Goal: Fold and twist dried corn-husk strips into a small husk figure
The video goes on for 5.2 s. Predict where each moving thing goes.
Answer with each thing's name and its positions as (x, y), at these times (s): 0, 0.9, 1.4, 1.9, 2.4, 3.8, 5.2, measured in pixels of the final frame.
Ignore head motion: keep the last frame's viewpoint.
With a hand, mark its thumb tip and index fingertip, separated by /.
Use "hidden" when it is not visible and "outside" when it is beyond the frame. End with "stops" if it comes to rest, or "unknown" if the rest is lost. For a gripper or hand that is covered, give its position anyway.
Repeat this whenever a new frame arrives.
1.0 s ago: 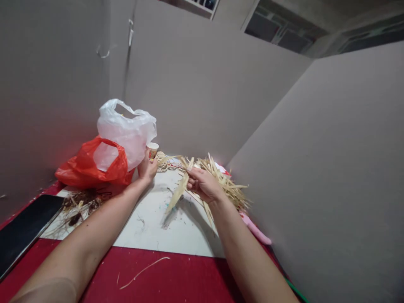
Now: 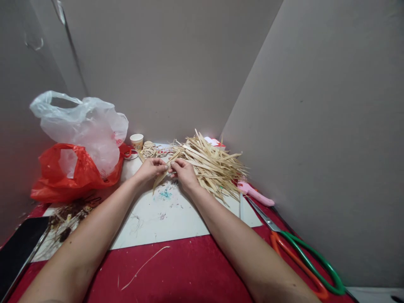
dried corn-husk strip: (167, 168) (170, 163) (195, 156) (174, 158) (225, 138) hidden hidden
narrow dried corn-husk strip: (145, 162) (144, 160) (147, 156) (157, 170) (151, 167) (168, 170) (263, 119)
left hand: (170, 169)/(165, 169) (169, 165)/(166, 165) (149, 145)/(145, 148) (173, 161)/(166, 165) (150, 172)/(157, 169) (171, 165)/(167, 166) (153, 149)/(149, 151)
right hand: (169, 163)/(171, 166) (168, 164)/(172, 166) (192, 155)/(195, 155) (172, 153)/(172, 160) (224, 140)/(224, 136) (168, 166)/(172, 167) (251, 120)/(253, 129)

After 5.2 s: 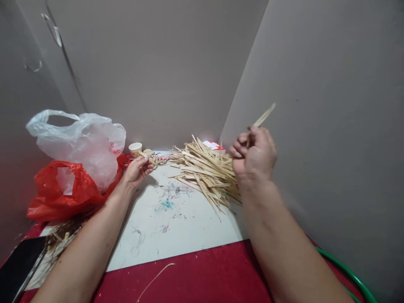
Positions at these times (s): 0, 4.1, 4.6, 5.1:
small bunch of wide corn husks: hidden hidden (152, 169) (153, 204)
right hand: (247, 124)/(250, 133) (61, 196)/(68, 195) (152, 157)/(158, 159) (161, 188)/(162, 189)

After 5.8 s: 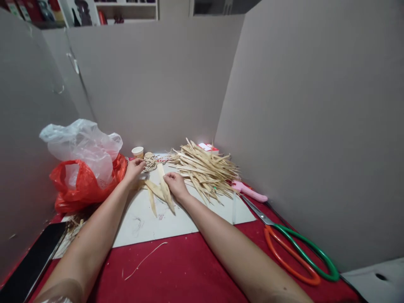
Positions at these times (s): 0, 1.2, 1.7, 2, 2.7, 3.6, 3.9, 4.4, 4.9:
small bunch of wide corn husks: (161, 189) hidden (158, 196) (150, 194) (159, 197) (156, 187) (159, 186) (160, 191) (139, 153)
left hand: (147, 163)/(146, 163) (163, 126)/(166, 126) (148, 151)/(145, 152) (140, 186)/(142, 179) (176, 153)/(177, 152) (149, 190)/(158, 176) (152, 185)/(152, 187) (146, 192)/(148, 191) (146, 164)/(141, 163)
right hand: (164, 177)/(165, 180) (157, 171)/(138, 178) (139, 206)/(136, 209) (157, 194)/(157, 186) (130, 229)/(123, 234) (165, 189)/(160, 186) (170, 173)/(169, 168) (181, 168)/(180, 165) (154, 191)/(159, 180)

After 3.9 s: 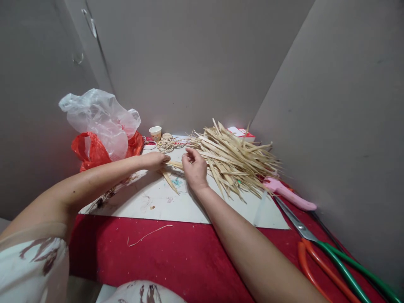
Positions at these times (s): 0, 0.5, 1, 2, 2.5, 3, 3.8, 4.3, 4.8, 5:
small bunch of wide corn husks: (172, 167) (172, 173) (152, 131) (169, 123) (171, 131) (140, 115) (173, 142) (180, 142) stops
pale tapered corn-husk leaf: hidden hidden hidden hidden hidden hidden (194, 154) (186, 164) stops
left hand: (164, 166)/(164, 168) (157, 171)/(159, 171) (159, 143)/(154, 142) (181, 128)/(171, 131) (180, 135)/(179, 139) (151, 120)/(150, 123) (186, 144)/(185, 147) (188, 154)/(182, 153) stops
right hand: (184, 156)/(183, 150) (198, 151)/(198, 147) (165, 172)/(172, 162) (196, 159)/(195, 162) (184, 139)/(186, 131) (154, 179)/(156, 179) (197, 153)/(198, 154) (190, 157)/(193, 149) stops

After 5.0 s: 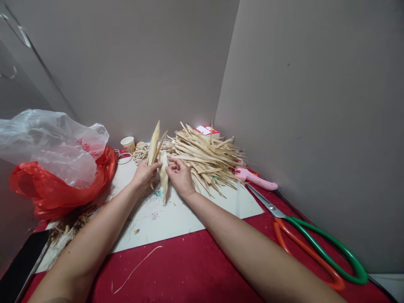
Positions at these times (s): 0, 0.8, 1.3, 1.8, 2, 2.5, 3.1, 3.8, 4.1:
small bunch of wide corn husks: (153, 152) (160, 155) (160, 155) (163, 151) (140, 147) (141, 148) (155, 152) (141, 148) (138, 148)
pale tapered corn-husk leaf: (164, 175) (160, 178) (160, 178) (163, 174) (181, 152) (196, 131) (164, 173) (204, 141) (200, 131)
left hand: (165, 165)/(157, 165) (168, 169)/(158, 170) (166, 170)/(156, 171) (164, 166)/(160, 167) (153, 160)/(146, 162) (153, 160)/(147, 160) (164, 169)/(159, 167) (150, 161)/(147, 159) (149, 157)/(144, 158)
right hand: (166, 167)/(167, 162) (165, 169)/(168, 172) (164, 169)/(165, 173) (169, 165)/(170, 169) (182, 148)/(183, 150) (193, 133)/(200, 135) (160, 170)/(165, 172) (197, 141)/(199, 143) (198, 129)/(205, 129)

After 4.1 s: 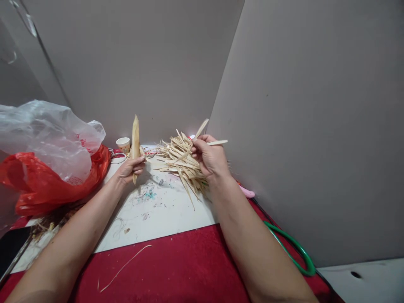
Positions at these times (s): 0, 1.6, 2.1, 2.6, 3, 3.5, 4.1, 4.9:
small bunch of wide corn husks: (136, 149) (142, 160) (143, 162) (144, 160) (148, 159) (148, 157) (144, 160) (138, 159)
left hand: (145, 158)/(140, 159) (142, 156)/(151, 163) (142, 158)/(153, 165) (145, 157)/(154, 163) (151, 162)/(155, 162) (153, 164)/(151, 161) (148, 165)/(147, 162) (147, 165)/(145, 166)
right hand: (195, 137)/(201, 138) (183, 136)/(183, 133) unknown

